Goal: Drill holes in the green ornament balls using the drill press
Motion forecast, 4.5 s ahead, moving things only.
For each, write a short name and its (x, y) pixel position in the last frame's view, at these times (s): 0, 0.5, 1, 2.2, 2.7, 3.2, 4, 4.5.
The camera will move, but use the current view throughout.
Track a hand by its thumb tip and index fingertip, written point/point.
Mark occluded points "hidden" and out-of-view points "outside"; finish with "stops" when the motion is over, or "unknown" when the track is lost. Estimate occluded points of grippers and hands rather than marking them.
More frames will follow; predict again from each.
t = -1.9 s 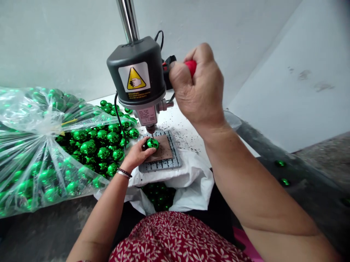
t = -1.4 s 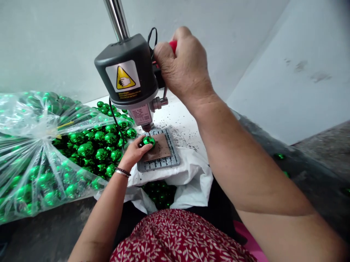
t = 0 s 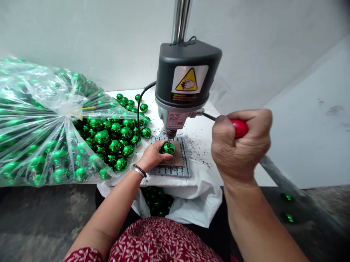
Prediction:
drill press lever with red knob: (238, 129) (224, 145) (247, 85) (245, 85) stops
shiny green ornament ball: (169, 149) (169, 149) (165, 161) hidden hidden hidden hidden hidden
shiny green ornament ball: (146, 133) (146, 133) (146, 133) hidden (158, 142) (164, 147) (167, 147) (172, 149)
left hand: (171, 157)/(170, 142) (172, 157)/(171, 143) (167, 170)/(167, 153) (150, 135)/(145, 129) (157, 136)/(157, 135) (166, 151)/(163, 141) (165, 147)/(163, 141) (171, 154)/(167, 141)
right hand: (222, 117)/(226, 123) (212, 135)/(216, 139) (227, 78)/(233, 85) (222, 78)/(233, 85) (222, 78)/(233, 84) (220, 77)/(236, 83) (220, 74)/(236, 80) (220, 75)/(239, 81)

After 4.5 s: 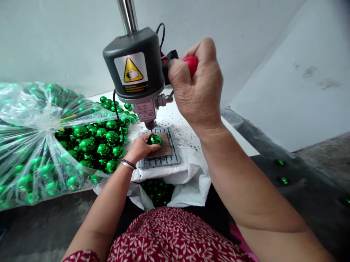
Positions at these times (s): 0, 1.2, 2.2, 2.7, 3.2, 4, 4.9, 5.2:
drill press lever with red knob: (190, 66) (189, 126) (194, 73) (194, 74) (193, 72) (194, 105) (191, 121) (196, 74)
shiny green ornament ball: (155, 141) (150, 143) (157, 210) hidden hidden hidden hidden hidden
shiny green ornament ball: hidden hidden hidden (132, 139) (150, 141) (156, 142) (156, 142) (154, 151)
left hand: (159, 147)/(153, 135) (160, 148)/(158, 140) (113, 140)/(114, 132) (131, 140)/(131, 129) (153, 143)/(149, 133) (159, 148)/(154, 134) (160, 148)/(156, 135) (157, 159)/(153, 144)
right hand: (168, 62)/(184, 65) (178, 122)/(180, 124) (175, 73)/(182, 74) (174, 69)/(184, 74) (174, 68)/(183, 72) (179, 96)/(186, 100) (178, 112)/(183, 113) (179, 69)/(183, 74)

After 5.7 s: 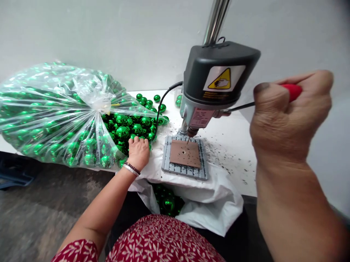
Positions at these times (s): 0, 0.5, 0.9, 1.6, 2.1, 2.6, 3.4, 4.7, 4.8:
drill press lever with red knob: (290, 92) (291, 93) (291, 93) (288, 94) (286, 97) (289, 97) (289, 101) (262, 141) (253, 149)
shiny green ornament ball: hidden (165, 145) (175, 143) (180, 145) (183, 147) (181, 145) (185, 149) stops
left hand: (146, 150)/(147, 147) (167, 145)/(165, 138) (179, 150)/(176, 137) (182, 148)/(180, 138) (184, 155)/(185, 141) (183, 151)/(181, 139) (189, 156)/(186, 142) stops
right hand: (261, 82)/(263, 86) (271, 79)/(266, 89) (267, 79)/(275, 91) (258, 84)/(274, 91) (259, 85)/(276, 93) (263, 86)/(278, 94) (265, 88)/(274, 98) (242, 133)/(246, 137) (240, 136)/(245, 140)

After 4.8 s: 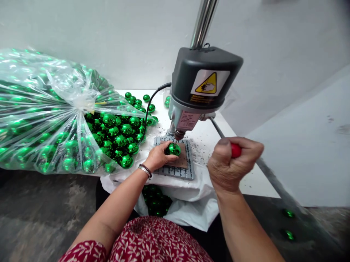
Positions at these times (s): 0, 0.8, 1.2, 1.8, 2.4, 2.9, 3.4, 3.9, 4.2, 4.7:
drill press lever with red knob: (234, 151) (266, 100) (264, 104) (261, 107) (261, 108) (261, 108) (263, 108) (262, 114) (262, 116) (255, 131)
shiny green ornament ball: (174, 150) (167, 213) hidden hidden hidden hidden hidden hidden hidden hidden
shiny green ornament ball: hidden hidden (135, 145) (165, 151) (163, 147) (167, 147) (170, 146) (174, 149) stops
left hand: (177, 157)/(175, 144) (134, 151)/(135, 145) (138, 150)/(137, 138) (167, 158)/(167, 144) (167, 153)/(165, 142) (169, 153)/(171, 145) (174, 154)/(172, 138) (175, 157)/(175, 140) stops
right hand: (223, 139)/(227, 142) (247, 91)/(245, 97) (240, 96)/(244, 99) (241, 97)/(248, 103) (243, 97)/(251, 103) (240, 96)/(252, 103) (244, 95)/(252, 104) (243, 105)/(250, 108) (241, 108)/(245, 111) (235, 121)/(239, 124)

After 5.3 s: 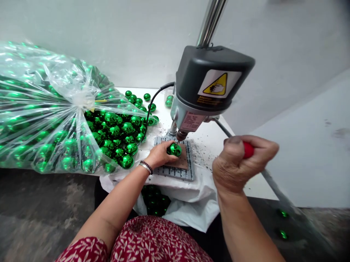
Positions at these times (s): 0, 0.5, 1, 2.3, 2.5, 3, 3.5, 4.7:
drill press lever with red knob: (246, 150) (276, 91) (276, 92) (276, 102) (276, 103) (275, 103) (273, 101) (269, 124)
shiny green ornament ball: (175, 151) (173, 156) (159, 208) hidden hidden hidden hidden hidden
shiny green ornament ball: hidden hidden hidden (166, 145) (168, 147) (170, 149) (167, 147) (174, 150)
left hand: (177, 159)/(176, 143) (172, 167)/(177, 148) (134, 151)/(132, 145) (171, 148)/(168, 139) (173, 149)/(170, 141) (174, 154)/(172, 142) (171, 150)/(169, 143) (177, 157)/(176, 143)
right hand: (228, 143)/(232, 144) (255, 79)/(260, 88) (251, 86)/(258, 98) (252, 90)/(262, 100) (250, 91)/(263, 99) (250, 90)/(263, 100) (252, 88)/(263, 98) (250, 111)/(251, 120)

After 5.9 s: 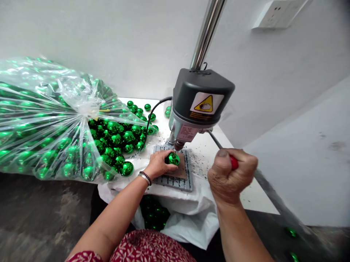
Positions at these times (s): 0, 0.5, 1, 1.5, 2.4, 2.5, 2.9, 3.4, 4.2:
drill press lever with red knob: (232, 162) (253, 134) (253, 134) (253, 135) (252, 135) (252, 136) (253, 136) (255, 123) (250, 146)
shiny green ornament ball: (173, 159) (171, 163) (158, 223) hidden hidden hidden hidden hidden hidden
shiny green ornament ball: (127, 169) (127, 169) (139, 164) (153, 160) (169, 157) (171, 158) (170, 159) (173, 160) (174, 160)
left hand: (176, 168)/(174, 153) (174, 174)/(175, 157) (130, 173)/(131, 164) (156, 161)/(152, 150) (171, 161)/(168, 149) (172, 164)/(170, 151) (173, 163)/(171, 151) (174, 167)/(175, 154) (176, 168)/(175, 155)
right hand: (219, 155)/(219, 156) (237, 123)/(238, 127) (233, 126)/(238, 130) (233, 125)/(235, 127) (239, 124)/(239, 127) (237, 124)/(239, 127) (238, 124)/(240, 128) (231, 112)/(243, 120) (229, 134)/(235, 138)

